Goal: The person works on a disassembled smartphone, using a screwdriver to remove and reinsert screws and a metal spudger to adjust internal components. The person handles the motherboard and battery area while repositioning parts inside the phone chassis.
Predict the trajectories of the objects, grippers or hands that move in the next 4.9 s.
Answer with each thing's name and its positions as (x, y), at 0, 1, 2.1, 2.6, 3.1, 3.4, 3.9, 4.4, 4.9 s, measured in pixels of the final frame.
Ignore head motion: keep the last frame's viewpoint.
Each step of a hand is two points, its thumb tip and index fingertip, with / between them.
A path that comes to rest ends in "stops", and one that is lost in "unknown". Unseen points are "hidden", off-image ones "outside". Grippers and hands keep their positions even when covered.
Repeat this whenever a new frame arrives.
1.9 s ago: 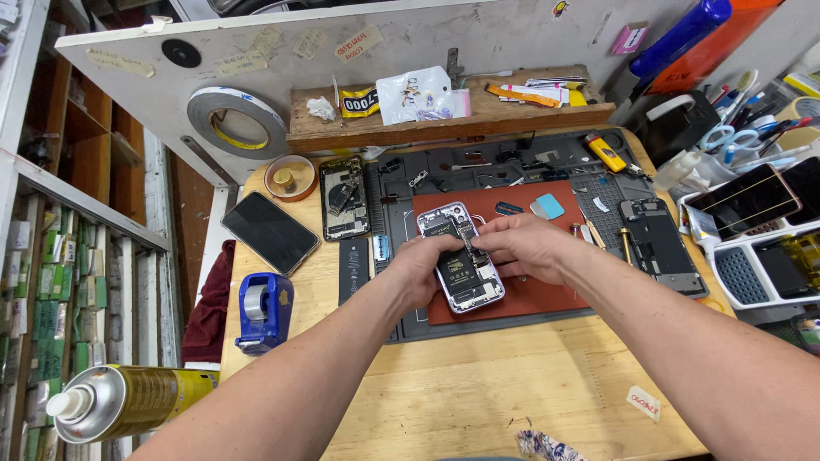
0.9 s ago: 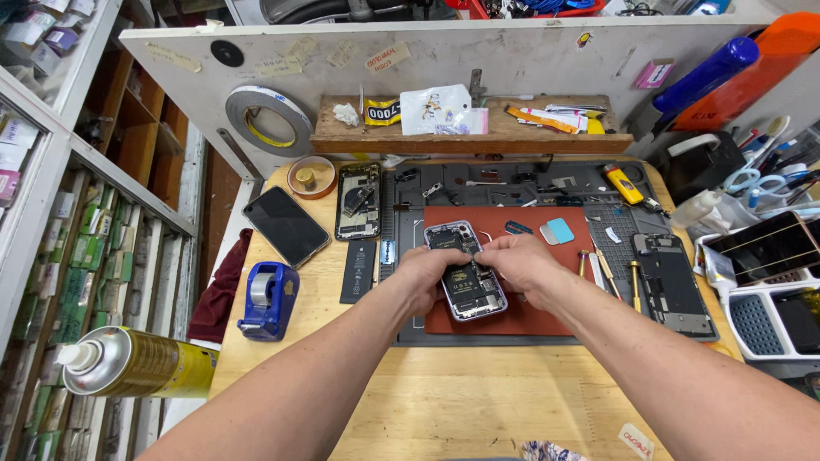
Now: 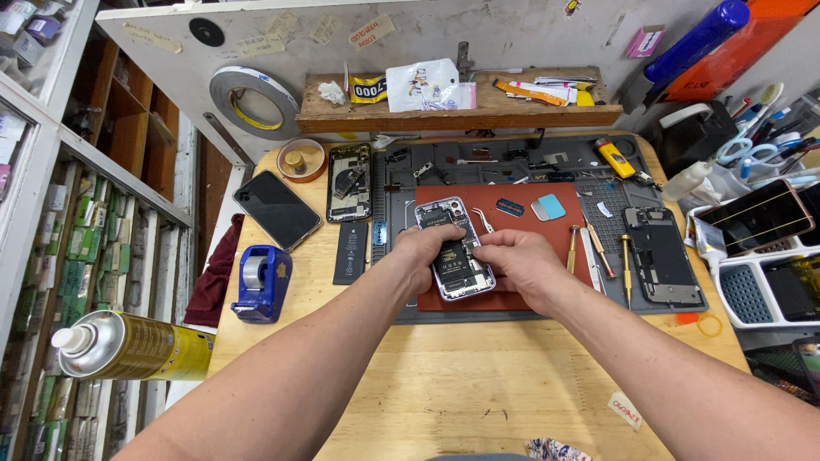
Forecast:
open white smartphone chassis with battery: (455, 248) (453, 252) (449, 247) (450, 247) (455, 242) (449, 242) (442, 259) (450, 247) (455, 248)
curved metal tweezers: (484, 220) (484, 220) (484, 220) (484, 220) (484, 220) (484, 220) (482, 212) (494, 231) (475, 238)
left hand: (462, 230)/(450, 231) (466, 236)/(451, 231) (459, 231)/(448, 230) (460, 229)/(450, 227) (442, 230)/(448, 238) (437, 241)/(449, 247) (426, 263)/(440, 274) (467, 264)/(471, 279) (461, 275)/(445, 242)
right hand: (477, 249)/(475, 246) (476, 254)/(472, 251) (474, 251)/(472, 252) (482, 247)/(472, 251) (499, 239)/(496, 220) (495, 236)/(497, 229) (482, 218)/(491, 214) (485, 241)/(490, 235) (480, 246)/(481, 239)

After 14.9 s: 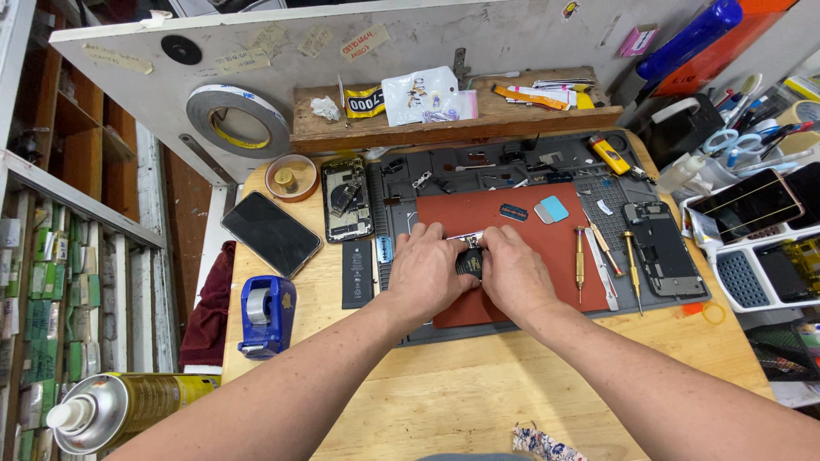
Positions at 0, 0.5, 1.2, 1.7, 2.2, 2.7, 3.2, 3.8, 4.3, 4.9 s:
curved metal tweezers: (480, 247) (496, 254) (481, 258) (472, 257) (474, 255) (486, 248) (474, 254) (503, 238) (494, 257) (498, 260)
left hand: (473, 285)/(466, 250) (474, 287)/(464, 252) (474, 283)/(464, 247) (472, 284)/(465, 249) (470, 280)/(465, 248) (474, 284)/(465, 250) (472, 284)/(464, 250) (474, 284)/(462, 250) (476, 288)/(461, 249) (465, 241)/(458, 234)
right hand: (489, 256)/(485, 245) (492, 261)/(489, 245) (488, 269)/(474, 243) (484, 268)/(476, 247) (484, 267)/(475, 243) (488, 262)/(474, 235) (484, 267)/(473, 246) (488, 248)/(488, 227) (496, 265)/(494, 248) (502, 269)/(495, 253)

